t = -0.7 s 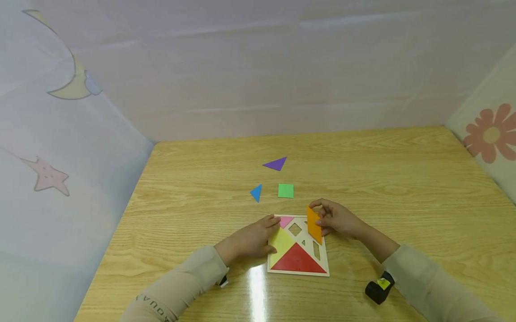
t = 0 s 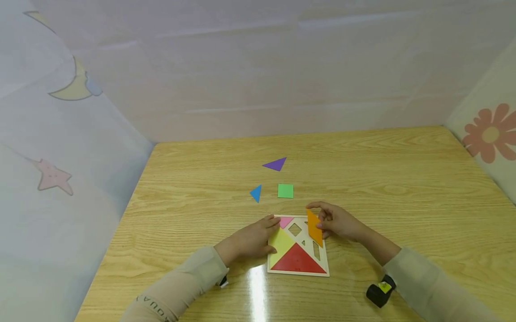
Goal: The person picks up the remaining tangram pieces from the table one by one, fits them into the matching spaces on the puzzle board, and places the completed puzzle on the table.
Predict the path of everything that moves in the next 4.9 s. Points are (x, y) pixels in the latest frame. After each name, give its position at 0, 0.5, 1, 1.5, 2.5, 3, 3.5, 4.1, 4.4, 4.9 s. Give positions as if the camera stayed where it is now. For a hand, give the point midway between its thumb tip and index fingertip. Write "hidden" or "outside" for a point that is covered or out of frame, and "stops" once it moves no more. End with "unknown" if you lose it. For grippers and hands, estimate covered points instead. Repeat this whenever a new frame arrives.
orange parallelogram tangram piece: (314, 228) (315, 230) (316, 234) (315, 235) (316, 243) (316, 245) (317, 250) stops
right hand: (318, 217) (318, 220) (318, 223) (316, 226) (316, 234) (315, 236) (319, 240) stops

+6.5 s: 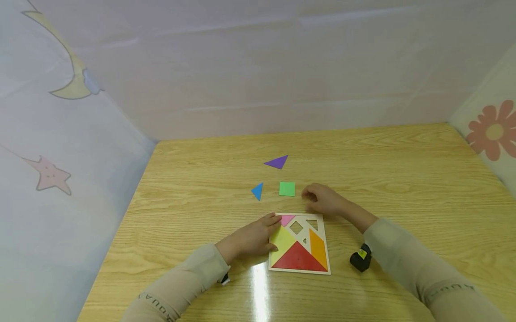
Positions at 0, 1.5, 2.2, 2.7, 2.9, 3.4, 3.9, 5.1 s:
green square tangram piece: (287, 189) (287, 188) (288, 188) (289, 186) (289, 187) (293, 190) (298, 193) (300, 203)
right hand: (310, 203) (297, 190) (298, 189) (300, 187) (301, 185) (305, 188) (308, 191) (311, 201)

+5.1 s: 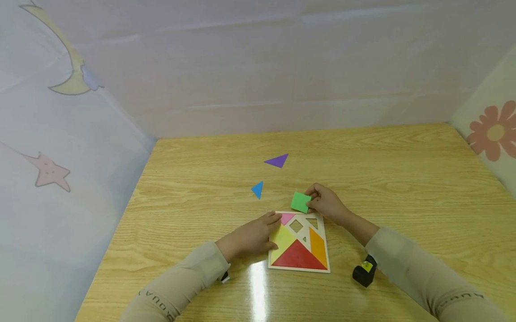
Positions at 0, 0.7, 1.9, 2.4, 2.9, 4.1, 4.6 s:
green square tangram piece: (301, 202) (301, 207) (300, 220) (300, 224) (299, 226) stops
right hand: (312, 201) (312, 205) (307, 213) (307, 218) (305, 221) (299, 223) (301, 226)

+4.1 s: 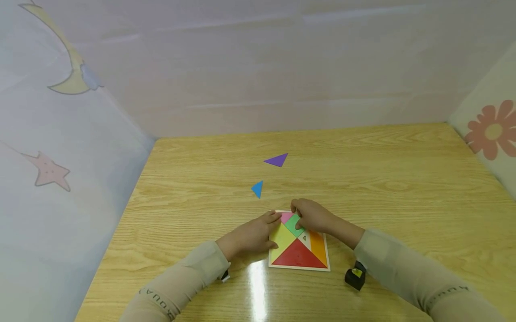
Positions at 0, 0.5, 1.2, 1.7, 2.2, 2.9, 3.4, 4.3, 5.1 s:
right hand: (299, 222) (301, 225) (301, 225) (308, 231) (312, 242) (317, 250) (320, 254) (324, 260) (323, 260)

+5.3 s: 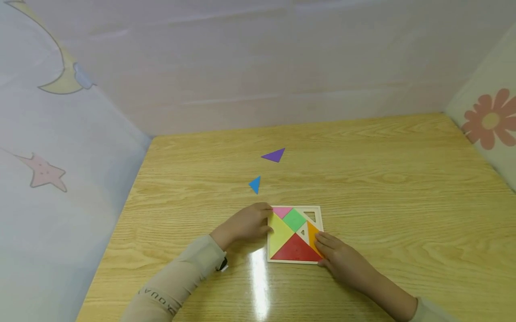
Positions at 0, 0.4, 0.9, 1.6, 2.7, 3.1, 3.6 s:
left hand: (277, 225) (273, 214) (264, 199) (260, 193) (261, 187) (261, 187) unknown

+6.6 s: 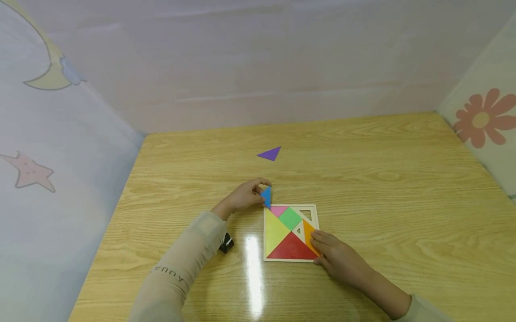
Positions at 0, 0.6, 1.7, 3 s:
small blue triangle tangram piece: (267, 197) (272, 201) (282, 207) (290, 216)
left hand: (274, 194) (279, 199) (289, 203) (298, 212)

